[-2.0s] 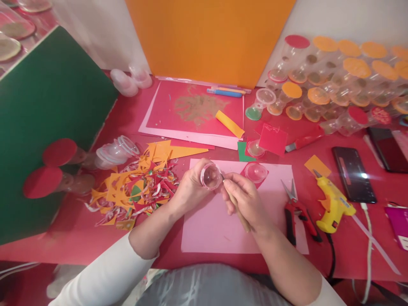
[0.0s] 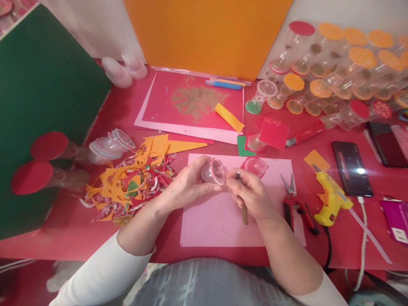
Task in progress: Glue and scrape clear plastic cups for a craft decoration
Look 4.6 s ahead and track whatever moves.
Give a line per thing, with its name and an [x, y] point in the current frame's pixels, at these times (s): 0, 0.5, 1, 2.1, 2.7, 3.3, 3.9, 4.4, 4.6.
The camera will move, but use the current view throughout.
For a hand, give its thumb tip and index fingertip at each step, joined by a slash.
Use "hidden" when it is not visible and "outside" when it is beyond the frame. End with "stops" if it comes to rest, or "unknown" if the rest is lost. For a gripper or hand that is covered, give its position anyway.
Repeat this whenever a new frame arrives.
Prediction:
small clear plastic cup piece: [214, 172] [211, 171] [213, 172] [210, 169] [214, 173] [209, 167] [207, 165] [205, 167] [205, 169]
wooden-handled craft knife: [242, 202] [242, 192] [241, 186] [242, 194] [241, 195] [243, 196] [236, 188] [234, 197] [235, 198]
left hand: [226, 186]/[217, 170] [225, 183]/[215, 167] [227, 185]/[213, 172] [224, 186]/[209, 165] [226, 191]/[214, 173] [222, 175]/[211, 163] [218, 174]/[211, 159] [217, 174]/[210, 163] [216, 175]/[211, 165]
right hand: [225, 178]/[229, 187] [224, 180]/[223, 181] [230, 182]/[229, 185] [223, 177]/[225, 178] [227, 179]/[229, 183] [225, 178]/[232, 185] [225, 184]/[217, 166] [220, 180]/[221, 183] [220, 177]/[222, 184]

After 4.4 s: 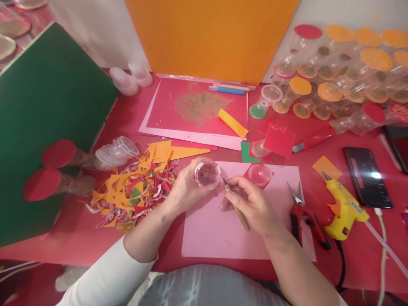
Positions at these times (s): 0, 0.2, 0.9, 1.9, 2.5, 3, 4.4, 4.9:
small clear plastic cup piece: [208, 174] [208, 176] [211, 179] [212, 180] [212, 179] [210, 179] [210, 179] [214, 182]
left hand: [220, 182]/[213, 170] [219, 183]/[214, 172] [220, 182]/[215, 175] [223, 187]/[218, 177] stops

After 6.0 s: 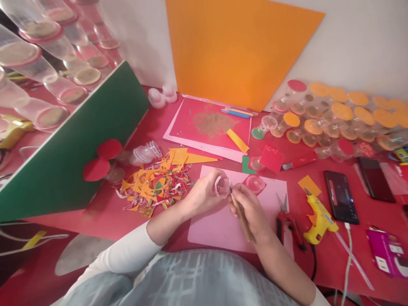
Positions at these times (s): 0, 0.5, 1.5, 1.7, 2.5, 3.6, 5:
small clear plastic cup piece: [222, 186] [223, 191] [220, 206] [219, 206] [217, 205] [219, 207] [223, 198]
wooden-handled craft knife: [240, 213] [243, 225] [238, 234] [238, 235] [239, 236] [240, 234] [245, 203]
left hand: [224, 194]/[224, 182] [229, 199]/[227, 189] [224, 208]/[222, 202] [224, 208]/[222, 202] [223, 206]/[220, 200] [226, 210]/[220, 202] [231, 209]/[220, 192]
right hand: [230, 191]/[233, 198] [235, 206]/[235, 206] [230, 211]/[226, 220] [229, 212]/[227, 222] [232, 212]/[226, 223] [234, 210]/[229, 221] [232, 199]/[235, 205]

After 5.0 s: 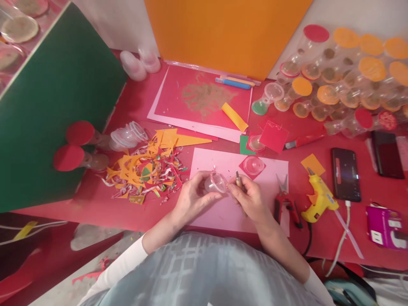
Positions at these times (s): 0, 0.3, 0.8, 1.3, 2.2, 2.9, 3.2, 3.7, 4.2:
small clear plastic cup piece: [216, 183] [212, 180] [207, 180] [208, 183] stops
wooden-handled craft knife: [240, 187] [245, 193] [231, 217] [229, 217] stops
left hand: [224, 195]/[214, 176] [221, 187]/[206, 174] [215, 186]/[207, 175] [214, 187]/[205, 179] stops
right hand: [226, 184]/[229, 189] [241, 176]/[232, 186] [220, 193]/[215, 206] [217, 194]/[215, 207] [216, 192]/[217, 205] [215, 193]/[215, 206] [215, 192]/[216, 206] [214, 192]/[218, 207] [218, 190]/[218, 204]

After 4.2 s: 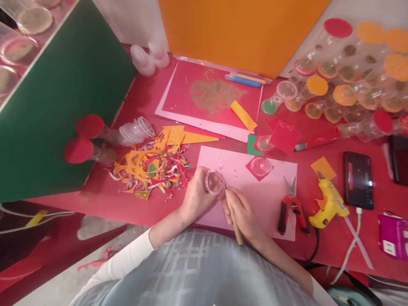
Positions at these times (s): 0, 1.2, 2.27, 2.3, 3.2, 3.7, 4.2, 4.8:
wooden-handled craft knife: [233, 217] [232, 218] [232, 217] [232, 217] [231, 219] [231, 218] [233, 218] [239, 189]
right hand: [224, 189]/[224, 203] [220, 191]/[224, 206] [222, 189]/[220, 203] [222, 189]/[221, 203] [221, 191]/[223, 206] [221, 191]/[224, 207] [223, 191]/[222, 205] [229, 187]/[227, 185]

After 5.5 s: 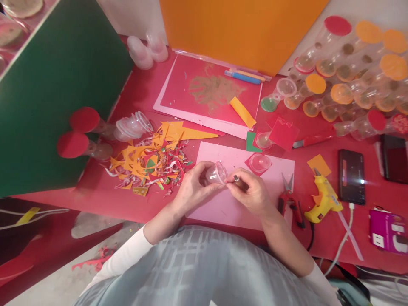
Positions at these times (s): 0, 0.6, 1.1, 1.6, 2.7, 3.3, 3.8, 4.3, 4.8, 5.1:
wooden-handled craft knife: [240, 182] [242, 179] [240, 182] [241, 181] [241, 185] [246, 180] [238, 186] [237, 193] [237, 193] [242, 187]
left hand: [227, 183]/[216, 171] [228, 184]/[217, 170] [228, 185]/[217, 169] [227, 187]/[218, 170] [227, 184]/[215, 171] [225, 184]/[214, 169] [225, 183]/[220, 161] [227, 189]/[225, 173] [224, 188]/[222, 172] [221, 182]/[216, 171]
right hand: [227, 183]/[229, 187] [229, 182]/[229, 184] [228, 182]/[226, 184] [228, 184]/[227, 186] [229, 180]/[230, 186] [228, 178]/[230, 181] [220, 191]/[229, 190] [223, 194]/[230, 203] [223, 193]/[230, 201] [221, 190]/[227, 189]

